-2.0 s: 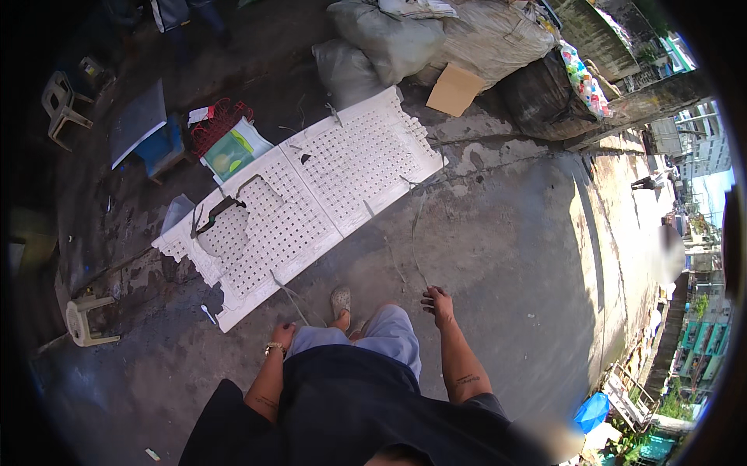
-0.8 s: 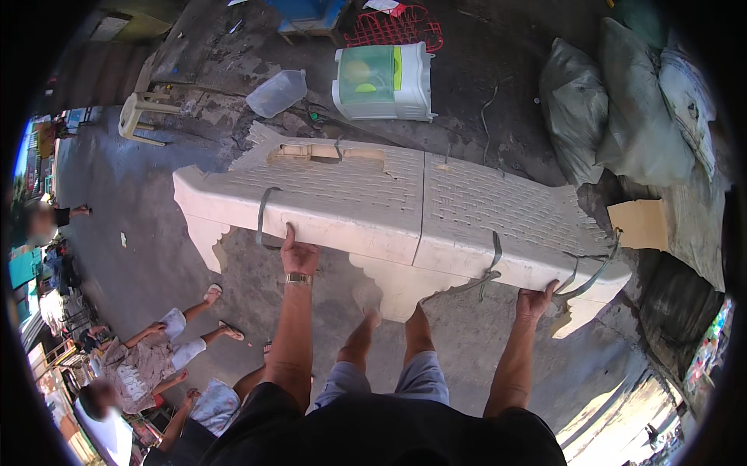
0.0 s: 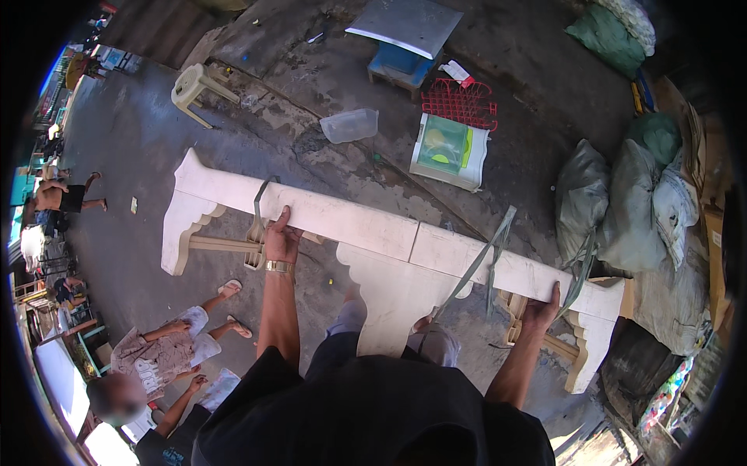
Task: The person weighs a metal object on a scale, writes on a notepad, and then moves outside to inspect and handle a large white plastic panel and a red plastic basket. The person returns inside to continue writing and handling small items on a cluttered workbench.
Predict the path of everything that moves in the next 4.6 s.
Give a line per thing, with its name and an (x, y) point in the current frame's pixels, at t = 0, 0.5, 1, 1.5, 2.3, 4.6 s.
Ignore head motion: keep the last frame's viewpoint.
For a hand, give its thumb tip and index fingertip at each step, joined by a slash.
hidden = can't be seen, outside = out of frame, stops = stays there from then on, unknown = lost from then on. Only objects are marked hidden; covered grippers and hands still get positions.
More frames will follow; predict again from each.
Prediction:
large white woven plastic bench: (411, 247) (350, 109) (350, 24) (378, 21) (373, 39) (396, 55)
white dish box with green lid: (451, 151) (451, 151) (451, 151) (451, 151) hidden (452, 196)
broken clear plastic tub: (350, 125) hidden hidden hidden hidden (361, 160)
left hand: (286, 207)/(285, 199) (237, 81)/(243, 81) outside/(266, 2) outside outside/(355, 2) (319, 163)/(322, 157)
right hand: (557, 284)/(553, 275) (543, 148)/(544, 149) (520, 52)/(526, 58) (525, 25)/(535, 32) (360, 17)/(395, 24) (425, 229)/(423, 226)

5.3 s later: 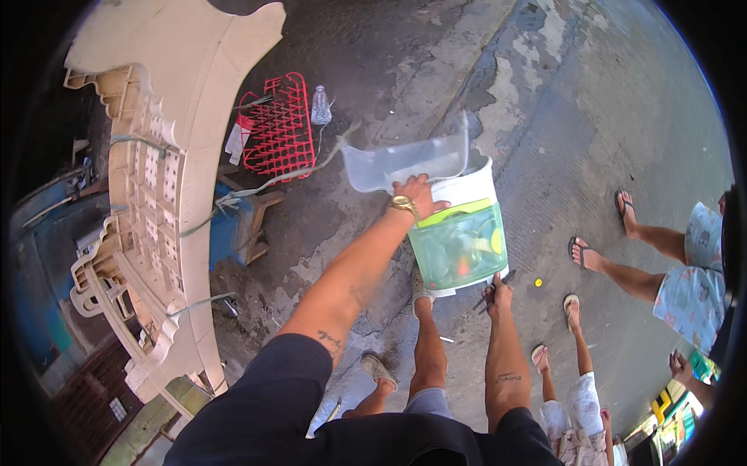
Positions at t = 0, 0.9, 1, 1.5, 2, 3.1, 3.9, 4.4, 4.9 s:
white dish box with green lid: (458, 231) (69, 318) (70, 222) (125, 272) stops
broken clear plastic tub: (406, 160) hidden (32, 231) (52, 310) hidden hidden hidden hidden hidden
red plastic basket rack: (278, 126) (278, 126) (278, 126) (278, 126) (278, 126) (278, 126) (279, 128) outside hidden
metal pliers: (495, 291) (245, 456) (131, 217) (162, 265) hidden hidden hidden hidden hidden
left hand: (445, 198)/(425, 184) (35, 320)/(40, 303) (36, 217)/(42, 219) (69, 330)/(66, 317) (86, 317)/(85, 310) (322, 89)/(330, 97) (331, 107)/(309, 120) (272, 12)/(279, 20) unknown
right hand: (497, 270)/(493, 277) (100, 353)/(153, 352) (93, 180)/(114, 186) (149, 268)/(169, 265) unknown

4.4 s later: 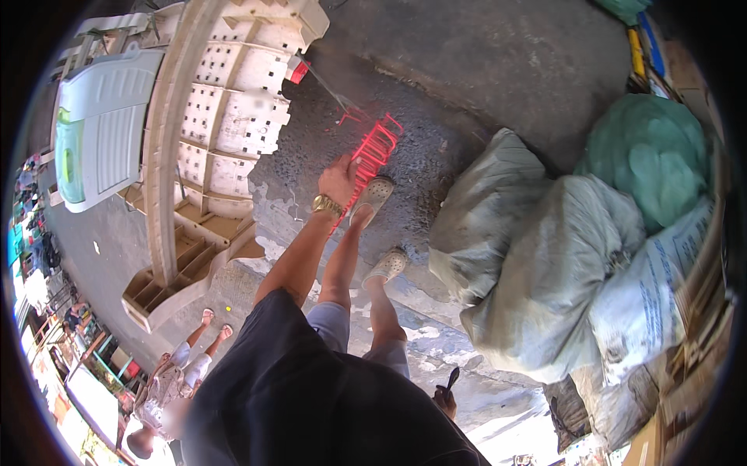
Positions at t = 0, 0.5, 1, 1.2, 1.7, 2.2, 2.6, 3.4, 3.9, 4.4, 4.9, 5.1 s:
red plastic basket rack: (368, 161) (604, 400) outside outside (108, 446) (166, 347) (268, 298) (312, 245) (154, 204) (359, 152) (434, 103) (539, 54)
metal pliers: (449, 387) (521, 451) outside outside outside outside outside outside outside (423, 419) (467, 361) (455, 386)
right hand: (437, 390)/(437, 385) (494, 461)/(499, 444) outside outside outside outside outside outside outside (412, 441)/(419, 400) (460, 365)/(457, 359) (453, 384)/(448, 381)

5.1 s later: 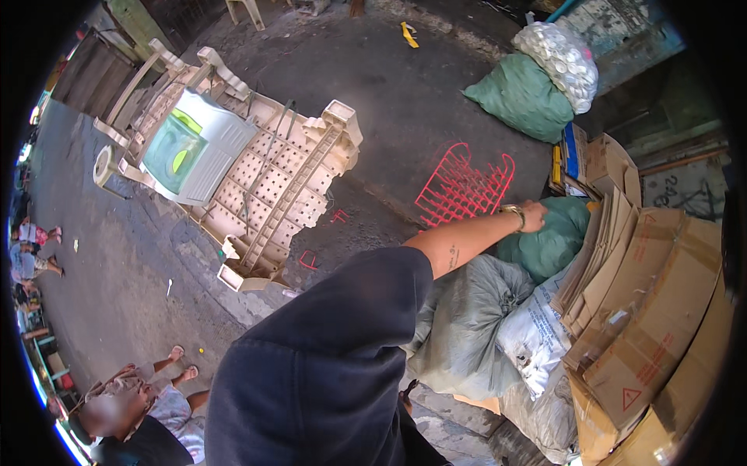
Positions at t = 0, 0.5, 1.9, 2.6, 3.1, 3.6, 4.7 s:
metal pliers: (407, 394) hidden (514, 39) outside outside hidden hidden
left hand: (541, 223)/(546, 213) (412, 255)/(410, 252) (412, 78)/(413, 88) (409, 9)/(409, 18) outside outside outside
right hand: (406, 389)/(401, 393) (435, 344)/(429, 350) (524, 61)/(528, 70) (505, 28)/(506, 34) outside outside outside

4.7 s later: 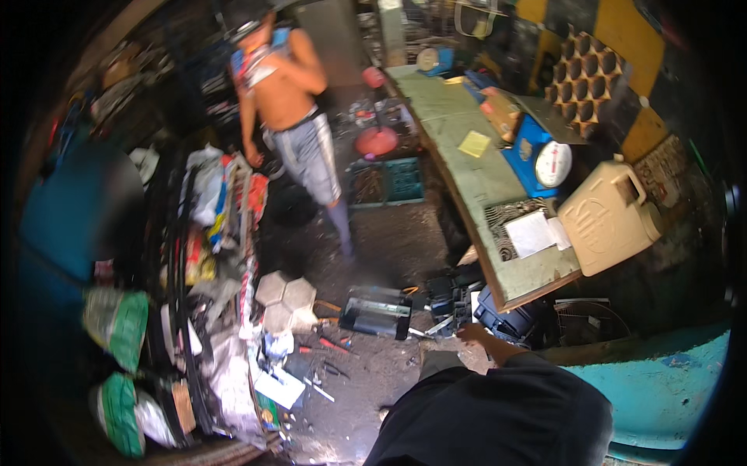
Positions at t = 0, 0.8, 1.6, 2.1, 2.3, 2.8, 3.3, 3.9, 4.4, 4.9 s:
ballpoint pen: hidden (444, 167) (463, 171) (411, 182) (414, 189) (436, 174) (475, 156) stops
left hand: (348, 410)/(348, 412) (425, 151)/(417, 149) (451, 115)/(451, 111) (448, 113)/(449, 108) (451, 120)/(451, 110) (462, 138)/(467, 131) (476, 142)/(476, 135) stops
right hand: (460, 332)/(461, 333) (440, 165)/(444, 168) (456, 163)/(461, 165) (409, 175)/(412, 181) (411, 182)/(415, 188) (439, 162)/(447, 164) (470, 150)/(473, 152) (468, 153)/(471, 153) (468, 152)/(472, 152) (469, 145)/(472, 147)

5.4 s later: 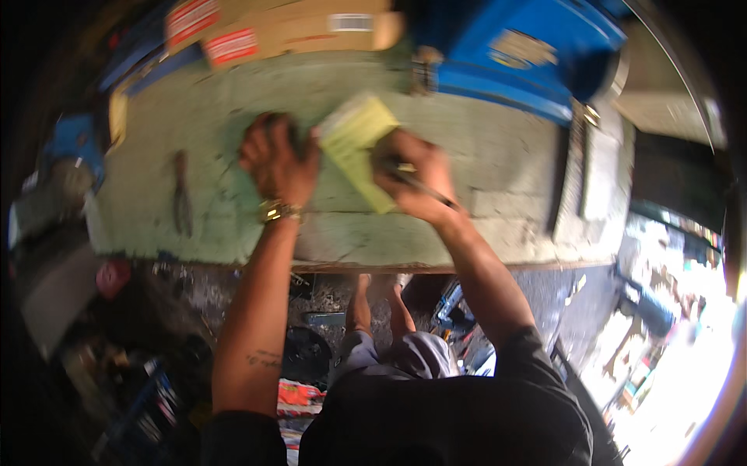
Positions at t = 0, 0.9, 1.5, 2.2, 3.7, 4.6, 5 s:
ballpoint pen: (423, 186) (400, 180) (410, 179) (427, 167) (409, 164) (402, 179) (412, 173)
left hand: (312, 133)/(284, 118) (322, 134)/(290, 119) (321, 135)/(290, 123) (318, 133)/(287, 120) (336, 141)/(289, 119) stops
right hand: (370, 167)/(373, 156) (371, 173)/(384, 170) (377, 169)/(389, 169) (389, 159)/(399, 160) (378, 152)/(388, 153) (373, 169)/(385, 170) (379, 164)/(393, 164)

